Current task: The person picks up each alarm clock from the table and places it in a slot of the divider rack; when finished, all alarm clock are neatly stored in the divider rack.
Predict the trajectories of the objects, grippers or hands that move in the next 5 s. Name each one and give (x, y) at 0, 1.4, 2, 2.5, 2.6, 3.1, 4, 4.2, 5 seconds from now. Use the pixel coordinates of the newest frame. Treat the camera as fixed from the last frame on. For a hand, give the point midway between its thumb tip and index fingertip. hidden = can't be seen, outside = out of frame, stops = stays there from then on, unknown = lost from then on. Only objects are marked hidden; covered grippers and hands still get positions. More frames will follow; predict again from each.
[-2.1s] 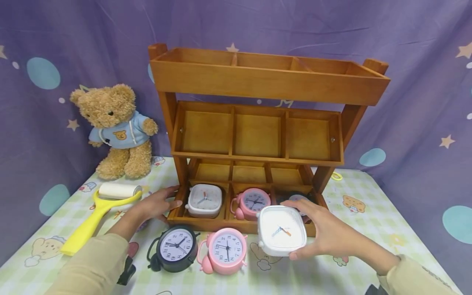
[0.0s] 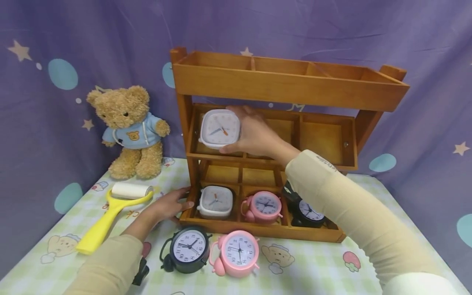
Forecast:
right hand: (218, 129) (213, 127) (223, 123) (239, 127) (242, 130) (256, 164) (255, 224) (250, 238) (236, 251)

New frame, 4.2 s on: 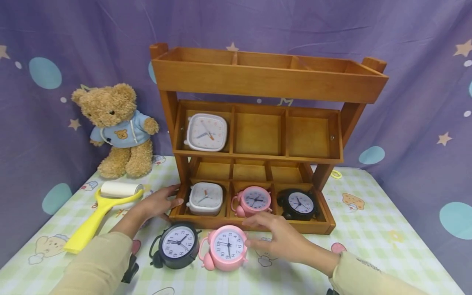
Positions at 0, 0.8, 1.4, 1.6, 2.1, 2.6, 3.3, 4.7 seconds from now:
pink twin-bell alarm clock: (228, 247) (228, 247) (228, 247) (229, 247) (239, 241) (255, 219) (273, 164) (261, 129)
right hand: (238, 233) (224, 246) (222, 247) (223, 247) (233, 240) (250, 220) (270, 166) (254, 131)

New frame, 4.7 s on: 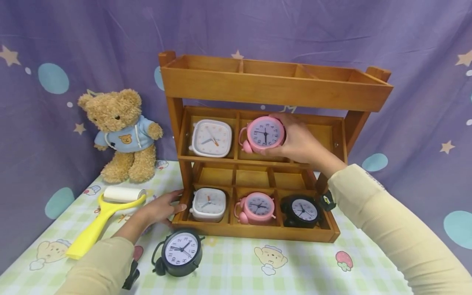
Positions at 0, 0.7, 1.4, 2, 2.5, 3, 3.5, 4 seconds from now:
right hand: (259, 136) (260, 140) (261, 138) (263, 134) (257, 151) (242, 185) (217, 218) (197, 243)

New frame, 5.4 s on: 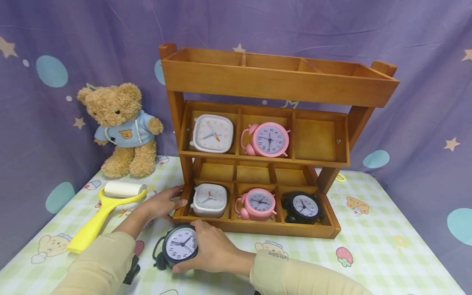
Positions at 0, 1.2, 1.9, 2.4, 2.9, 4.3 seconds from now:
black twin-bell alarm clock: (181, 246) (197, 231) (225, 208) (252, 192) (286, 170) (331, 134)
right hand: (177, 246) (193, 230) (222, 208) (249, 192) (283, 171) (328, 136)

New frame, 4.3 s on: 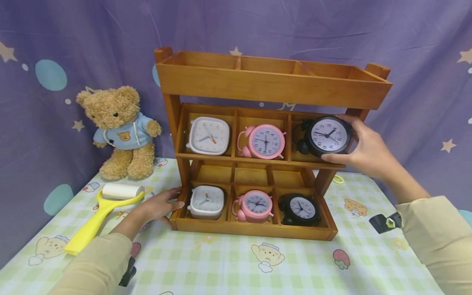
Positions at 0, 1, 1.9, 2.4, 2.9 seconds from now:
black twin-bell alarm clock: (327, 136) (318, 141) (319, 146) stops
right hand: (323, 137) (312, 141) (312, 135) (314, 140) unknown

